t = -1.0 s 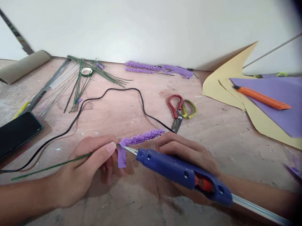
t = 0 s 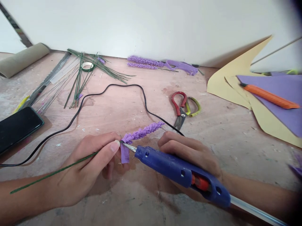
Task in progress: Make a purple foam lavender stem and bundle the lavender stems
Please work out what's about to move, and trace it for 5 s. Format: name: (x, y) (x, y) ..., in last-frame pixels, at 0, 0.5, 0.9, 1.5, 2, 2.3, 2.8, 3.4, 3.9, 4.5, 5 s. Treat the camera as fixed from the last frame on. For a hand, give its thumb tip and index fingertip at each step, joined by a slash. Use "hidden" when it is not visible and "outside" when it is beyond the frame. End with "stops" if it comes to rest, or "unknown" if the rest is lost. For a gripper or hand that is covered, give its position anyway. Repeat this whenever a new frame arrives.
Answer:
blue hot glue gun: (180, 172) (181, 175) (180, 175) (176, 172) (173, 129) (173, 115) (168, 114) stops
purple foam lavender on green wire stem: (129, 137) (128, 137) (127, 137) (127, 137) (125, 133) (125, 134) (132, 156) (132, 153) stops
left hand: (121, 141)/(122, 166) (118, 141)/(122, 163) (118, 140)/(123, 162) (118, 141)/(120, 162) (116, 137)/(122, 160) (115, 137)/(122, 161) (125, 154)/(125, 179) (124, 154)/(127, 176) (124, 152)/(126, 179) (125, 153)/(130, 179) (126, 155)/(129, 181)

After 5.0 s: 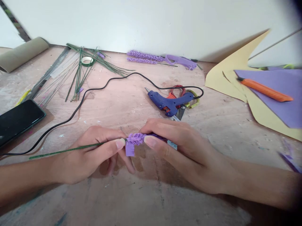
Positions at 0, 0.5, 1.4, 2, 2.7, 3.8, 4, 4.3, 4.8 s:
blue hot glue gun: (168, 104) (168, 104) (168, 104) (168, 104) (168, 104) (198, 110) (192, 151) (184, 154) (180, 156)
purple foam lavender on green wire stem: (134, 139) (133, 142) (133, 142) (133, 144) (131, 147) (128, 128) (129, 127) (130, 129) (131, 131)
left hand: (128, 141)/(130, 166) (128, 143)/(129, 167) (129, 141)/(130, 165) (128, 141)/(134, 166) (135, 146)/(129, 165) (120, 125)/(126, 151) (121, 126)/(126, 149) (120, 130)/(125, 151) (120, 131)/(123, 152)
right hand: (145, 139)/(145, 149) (141, 141)/(144, 147) (140, 142)/(146, 151) (142, 147)/(149, 151) (136, 148)/(146, 156) (177, 113)/(177, 111) (169, 148)/(164, 138) (175, 157)/(160, 143) (171, 158)/(160, 146)

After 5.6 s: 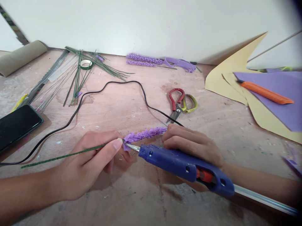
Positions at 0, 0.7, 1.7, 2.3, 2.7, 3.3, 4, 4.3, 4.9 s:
blue hot glue gun: (184, 167) (184, 169) (190, 155) (172, 120) stops
purple foam lavender on green wire stem: (130, 138) (130, 138) (121, 127) (131, 151) stops
left hand: (121, 139)/(123, 161) (120, 140)/(120, 165) (110, 127)/(109, 161) (123, 150)/(120, 179) (125, 148)/(136, 166) (125, 146)/(127, 175) (124, 148)/(131, 167) (125, 147)/(133, 165) (124, 144)/(132, 167)
right hand: (175, 167)/(166, 155) (184, 177)/(168, 159) (185, 144)/(175, 139) (145, 148)/(141, 156) (139, 148)/(148, 159) (139, 146)/(144, 160) (139, 150)/(142, 158) (138, 147)/(138, 154) (137, 151)/(143, 155)

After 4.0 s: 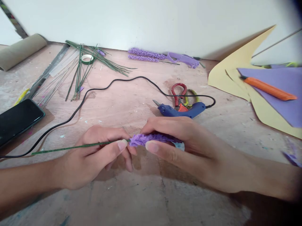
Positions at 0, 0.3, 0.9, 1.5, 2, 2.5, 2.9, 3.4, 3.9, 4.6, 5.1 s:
purple foam lavender on green wire stem: (135, 141) (135, 141) (136, 143) (135, 139) (137, 136) (139, 149) (138, 150) (137, 146) (134, 148) (133, 147) (136, 150)
left hand: (128, 141)/(135, 159) (129, 140)/(137, 157) (128, 137)/(136, 160) (127, 135)/(134, 156) (129, 139)/(136, 154) (136, 160)/(133, 169) (138, 155)/(130, 171) (134, 146)/(129, 163) (134, 149)/(127, 163) (132, 149)/(127, 162) (135, 149)/(125, 163)
right hand: (144, 142)/(146, 150) (142, 140)/(142, 147) (141, 144)/(146, 148) (145, 141)/(146, 148) (147, 139)/(142, 142) (148, 151)/(139, 159) (146, 155)/(147, 172) (147, 151)/(140, 151) (146, 150)/(139, 149) (138, 149)/(140, 152) (139, 150)/(143, 158)

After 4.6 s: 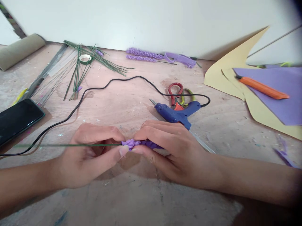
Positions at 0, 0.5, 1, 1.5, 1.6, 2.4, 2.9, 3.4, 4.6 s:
purple foam lavender on green wire stem: (129, 144) (132, 147) (137, 135) (137, 141) (136, 141) (140, 144) (139, 151) (134, 152) (133, 144)
left hand: (128, 146)/(123, 158) (131, 146)/(122, 159) (131, 147)/(127, 146) (132, 146)/(125, 150) (133, 148)/(131, 146) (134, 148)/(141, 150) (134, 150)/(135, 152) (131, 152)/(131, 154) (130, 141)/(127, 149)
right hand: (134, 145)/(136, 149) (134, 147)/(139, 154) (140, 138)/(143, 146) (137, 136)/(146, 160) (136, 137)/(145, 161) (141, 135)/(139, 160) (136, 149)/(155, 169) (132, 153)/(142, 173) (128, 150)/(141, 157)

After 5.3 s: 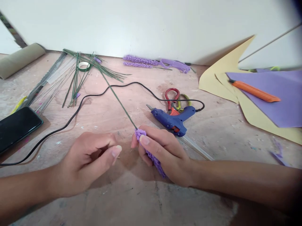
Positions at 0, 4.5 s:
purple foam lavender on green wire stem: (140, 134) (111, 153)
right hand: (137, 135)/(135, 151) (165, 134)/(164, 130)

